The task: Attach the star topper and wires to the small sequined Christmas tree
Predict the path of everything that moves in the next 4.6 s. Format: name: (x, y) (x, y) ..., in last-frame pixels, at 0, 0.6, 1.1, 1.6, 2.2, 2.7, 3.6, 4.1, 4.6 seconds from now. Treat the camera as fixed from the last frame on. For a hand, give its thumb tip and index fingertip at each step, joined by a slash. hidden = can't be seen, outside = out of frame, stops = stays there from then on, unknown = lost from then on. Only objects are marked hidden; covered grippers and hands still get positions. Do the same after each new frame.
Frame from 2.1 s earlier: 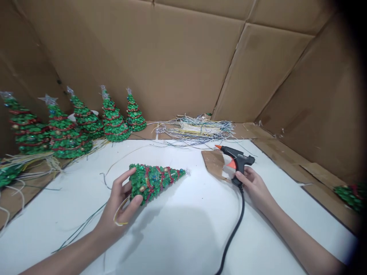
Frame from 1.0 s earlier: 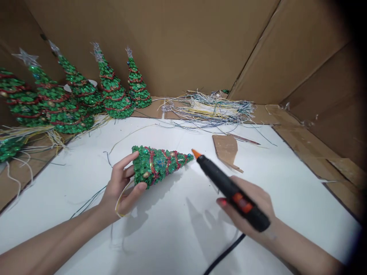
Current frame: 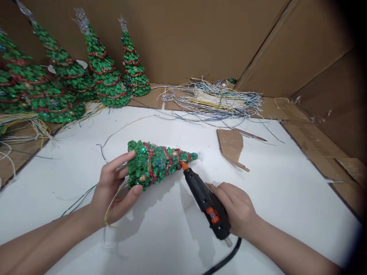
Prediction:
right hand: (211, 201)/(204, 189) (211, 201)/(204, 190) (213, 198)/(207, 192) (213, 199)/(209, 197) (213, 197)/(210, 199) (215, 197)/(212, 203) (215, 197)/(215, 204) (215, 197)/(216, 206) (216, 198)/(217, 206)

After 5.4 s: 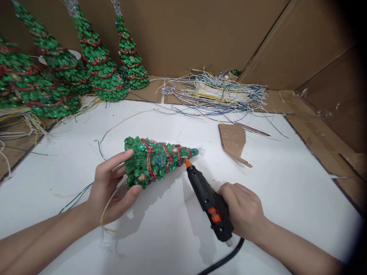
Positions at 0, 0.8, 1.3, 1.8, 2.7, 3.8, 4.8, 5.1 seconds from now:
black and orange hot glue gun: (211, 202) (212, 204) (213, 204) (211, 203) (259, 146) (264, 144) (272, 163) (274, 164)
right hand: (222, 195)/(221, 205) (223, 196)/(221, 207) (221, 197)/(218, 202) (221, 197)/(216, 199) (258, 145)/(241, 148) (252, 155)/(249, 150) (264, 179)/(259, 169) (266, 176)/(263, 174)

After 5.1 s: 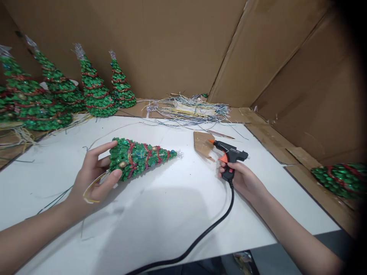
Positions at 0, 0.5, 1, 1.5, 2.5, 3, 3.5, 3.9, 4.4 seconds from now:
small green Christmas tree with star and wires: (135, 158) (135, 158) (135, 157) (135, 157) (135, 158) (136, 158) (136, 158) (129, 162) (126, 165)
black and orange hot glue gun: (231, 154) (238, 154) (242, 152) (230, 143) (231, 163) (223, 167) (229, 166) stops
left hand: (122, 170)/(115, 143) (122, 170)/(116, 142) (122, 170)/(114, 142) (122, 172)/(114, 143) (122, 172)/(115, 142) (122, 168)/(116, 141) (104, 155)/(109, 139) (118, 160)/(120, 145) unknown
right hand: (225, 163)/(225, 163) (229, 162)/(229, 166) (234, 155)/(230, 156) (223, 145)/(222, 149) (226, 167)/(239, 185) (212, 165)/(218, 167) (161, 166)/(161, 156) (156, 183)/(165, 168) (156, 175)/(167, 173)

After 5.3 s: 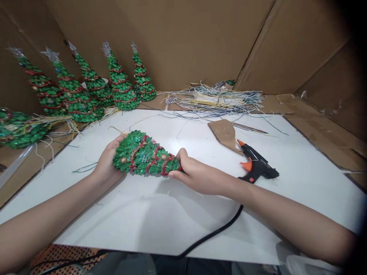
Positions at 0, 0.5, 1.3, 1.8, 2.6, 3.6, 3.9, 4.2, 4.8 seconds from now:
small green Christmas tree with star and wires: (143, 156) (142, 156) (145, 155) (156, 134) (183, 144) (183, 141) stops
thin pointed metal tool: (251, 128) (251, 128) (251, 128) (251, 128) hidden (246, 124) (247, 126) (267, 112) (260, 153)
left hand: (135, 146)/(137, 137) (133, 147)/(137, 138) (125, 135)/(127, 134) (127, 138)/(131, 141) (158, 171)/(158, 173) (171, 156)/(163, 133) (185, 154)/(172, 126) (186, 158)/(172, 127) (187, 160)/(174, 128)
right hand: (171, 172)/(181, 167) (170, 172)/(181, 168) (167, 177)/(177, 166) (187, 150)/(195, 136) (190, 118)/(185, 124) (249, 131)/(245, 129) (245, 130)/(246, 127) (264, 114)/(263, 115) (221, 150)/(215, 148)

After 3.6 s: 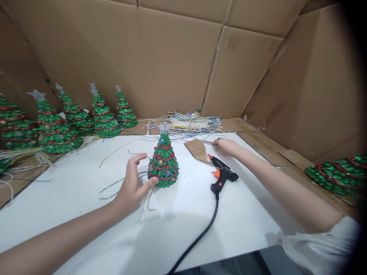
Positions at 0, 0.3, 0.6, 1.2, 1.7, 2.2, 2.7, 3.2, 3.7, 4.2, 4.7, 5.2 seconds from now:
thin pointed metal tool: (212, 143) (214, 144) (222, 133) (202, 160) (196, 153) (193, 147) (191, 153) (190, 148) (192, 155) (193, 161) (195, 166) (190, 149)
left hand: (155, 175)/(147, 156) (167, 172)/(154, 150) (168, 175)/(155, 150) (169, 177)/(156, 151) stops
right hand: (216, 147)/(214, 146) (213, 147)/(214, 144) (222, 134)/(222, 135) (189, 163)/(183, 161) (187, 160)/(181, 156) (186, 155)/(180, 153) (179, 158)/(173, 159) (180, 156)/(174, 158) (181, 160)/(174, 160) (182, 165)/(177, 163) (184, 168)/(179, 167) (183, 153)/(177, 154)

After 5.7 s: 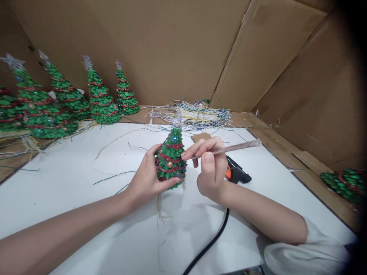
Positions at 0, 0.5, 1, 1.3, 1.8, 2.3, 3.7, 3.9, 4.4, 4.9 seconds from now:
thin pointed metal tool: (224, 150) (227, 158) (227, 162) (227, 165) (226, 165) (224, 148) (232, 146) (230, 146) (227, 139) (218, 132)
right hand: (205, 153)/(199, 156) (210, 156)/(203, 161) (212, 160)/(204, 164) (210, 162)/(205, 165) (211, 162)/(204, 165) (202, 150)/(198, 154) (219, 147)/(212, 151) (216, 147)/(210, 151) (210, 142)/(204, 148) (206, 131)/(203, 142)

